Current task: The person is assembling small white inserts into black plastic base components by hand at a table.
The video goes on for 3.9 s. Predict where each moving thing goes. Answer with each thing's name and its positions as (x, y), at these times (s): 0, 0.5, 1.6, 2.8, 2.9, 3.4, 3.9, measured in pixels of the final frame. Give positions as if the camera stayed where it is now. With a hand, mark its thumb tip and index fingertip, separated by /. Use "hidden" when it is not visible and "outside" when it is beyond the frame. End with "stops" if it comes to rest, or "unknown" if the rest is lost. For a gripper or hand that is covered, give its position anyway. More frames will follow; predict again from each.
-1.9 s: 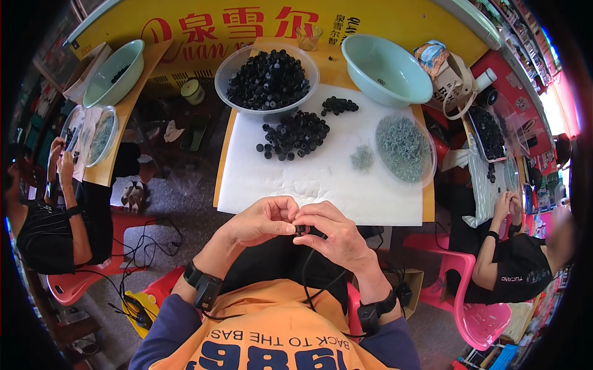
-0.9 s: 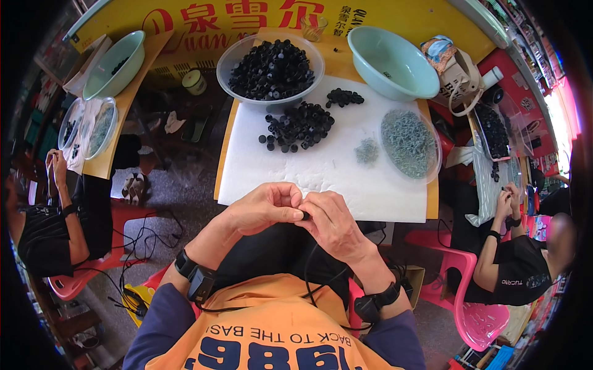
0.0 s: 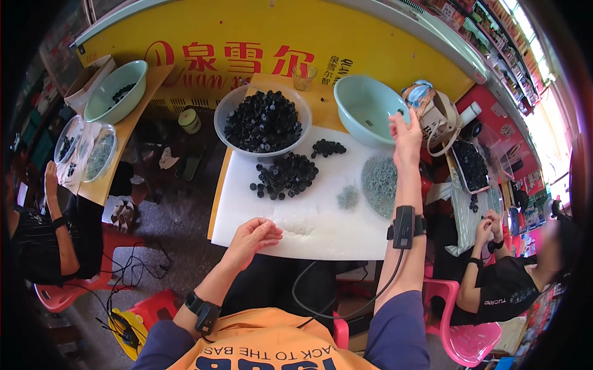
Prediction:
black plastic cap assembly: (400, 112) (355, 106) stops
small black plastic base: hidden hidden (350, 238) (331, 236) (328, 237) (321, 238) (318, 241)
left hand: (268, 220)/(274, 226) (267, 222)/(271, 225) (330, 225)/(329, 225) (317, 226)/(317, 236) (318, 229)/(317, 240) (313, 233)/(314, 237) (310, 235)/(311, 242)
right hand: (397, 116)/(398, 110) (316, 160)/(311, 152) (347, 243)/(349, 228) (333, 238)/(334, 228) (331, 240)/(332, 229) (322, 243)/(325, 229) (318, 245)/(322, 235)

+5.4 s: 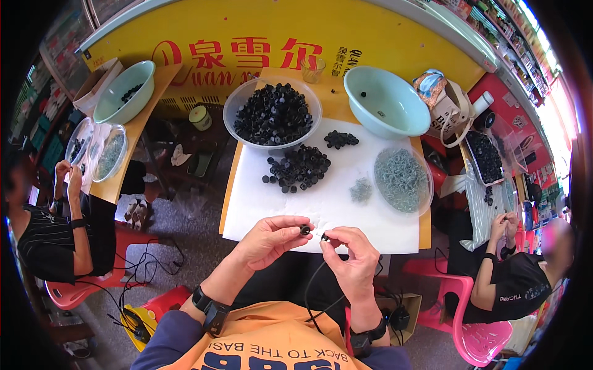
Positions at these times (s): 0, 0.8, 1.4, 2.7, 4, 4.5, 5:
small black plastic base: (325, 238) (313, 240) (311, 240) (306, 255) (337, 229) (417, 107) (380, 93)
round black plastic cap: (305, 229) (305, 236) (308, 238) (305, 255) (337, 229) (417, 107) (380, 93)
left hand: (294, 226)/(305, 217) (293, 230)/(306, 226) (298, 234)/(309, 228) (300, 253)/(310, 231) (300, 227)/(311, 224) (275, 208)/(282, 211) (276, 210)/(282, 212)
right hand: (323, 242)/(329, 231) (314, 245)/(318, 233) (311, 247)/(317, 233) (299, 266)/(301, 248) (328, 235)/(332, 226) (408, 111)/(414, 105) (332, 149)/(332, 144)

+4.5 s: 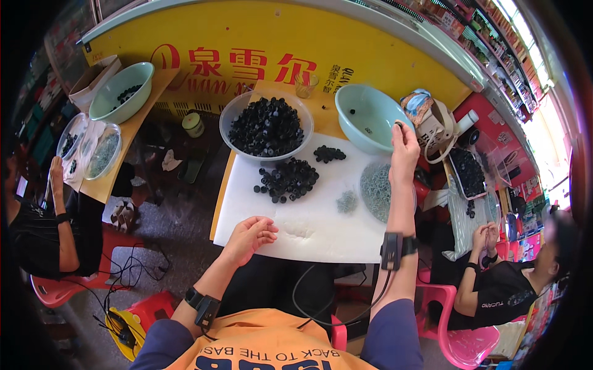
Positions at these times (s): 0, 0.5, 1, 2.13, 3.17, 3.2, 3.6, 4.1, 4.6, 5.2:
small black plastic base: (399, 125) (362, 112) stops
round black plastic cap: (399, 125) (362, 112) stops
small black plastic base: hidden hidden hidden (380, 220) (352, 236) (351, 236) (337, 235) (315, 234) (310, 237) (307, 230)
left hand: (262, 217)/(269, 221) (263, 219)/(269, 221) (296, 217)/(297, 218) (316, 234)/(327, 222) (316, 224)/(322, 216) (316, 224)/(321, 215) (316, 237)/(317, 233) (303, 231)/(306, 228) (302, 232)/(305, 229) (300, 227)/(303, 225)
right hand: (390, 128)/(397, 123) (317, 163)/(317, 158) (324, 163)/(325, 161) (374, 221)/(376, 217) (350, 238)/(352, 233) (349, 238)/(351, 234) (321, 236)/(319, 233) (321, 232)/(314, 223) (316, 237)/(307, 228) (311, 233)/(305, 224)

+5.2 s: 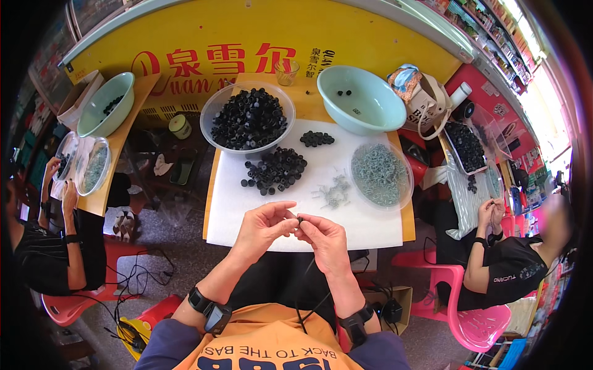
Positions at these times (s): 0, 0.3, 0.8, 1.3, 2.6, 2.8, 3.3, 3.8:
small black plastic base: (300, 220) (299, 222) (297, 223) (293, 225) (290, 231) (288, 236) (286, 233) (288, 231)
round black plastic cap: hidden hidden hidden hidden (262, 225) (268, 230) (272, 228) (274, 226)
left hand: (292, 218)/(295, 215) (289, 219)/(290, 221) (288, 220)/(291, 223) (284, 219)/(287, 223) (254, 227)/(262, 215) (259, 232)/(268, 219) (262, 228)/(270, 218) (264, 223)/(273, 218)
right hand: (304, 223)/(298, 214) (301, 226)/(299, 215) (297, 227)/(296, 217) (295, 230)/(297, 218) (290, 236)/(290, 224) (288, 241)/(289, 229) (287, 239)/(288, 226) (288, 236)/(292, 223)

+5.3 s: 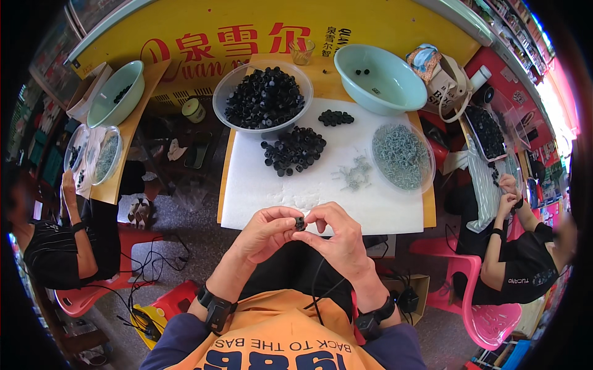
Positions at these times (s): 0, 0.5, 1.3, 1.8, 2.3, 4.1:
small black plastic base: (301, 224) (302, 233) (305, 227) (308, 223) (318, 221) (330, 218)
round black plastic cap: (299, 223) (301, 233) (304, 227) (307, 223) (317, 221) (328, 218)
left hand: (290, 218)/(297, 212) (295, 228)/(301, 211) (299, 219)/(304, 209) (302, 217)/(307, 208) (311, 215)/(313, 207) (325, 225)/(332, 211)
right hand: (299, 233)/(307, 219) (299, 244)/(298, 221) (299, 235)/(301, 219) (303, 234)/(304, 217) (308, 224)/(311, 212) (340, 213)/(321, 210)

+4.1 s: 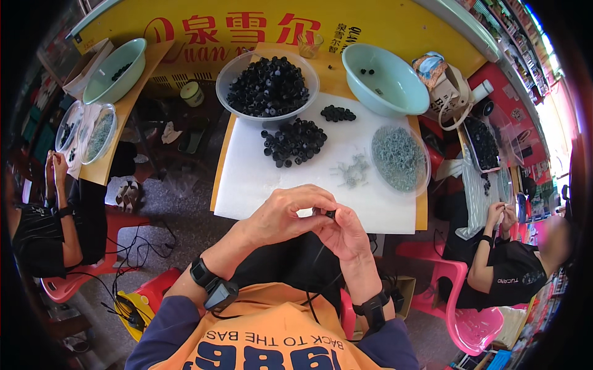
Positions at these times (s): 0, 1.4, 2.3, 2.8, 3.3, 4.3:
small black plastic base: (330, 214) (327, 212) (328, 213) (322, 215) (318, 217) (316, 216)
round black plastic cap: (328, 214) (320, 210) (308, 206) (310, 212) stops
left hand: (325, 220)/(333, 206) (313, 207)/(318, 204) (302, 210)/(308, 200) (301, 213)/(310, 201) stops
right hand: (340, 210)/(320, 205) (322, 215)/(324, 201) (330, 219)/(331, 207) (322, 222)/(326, 209) stops

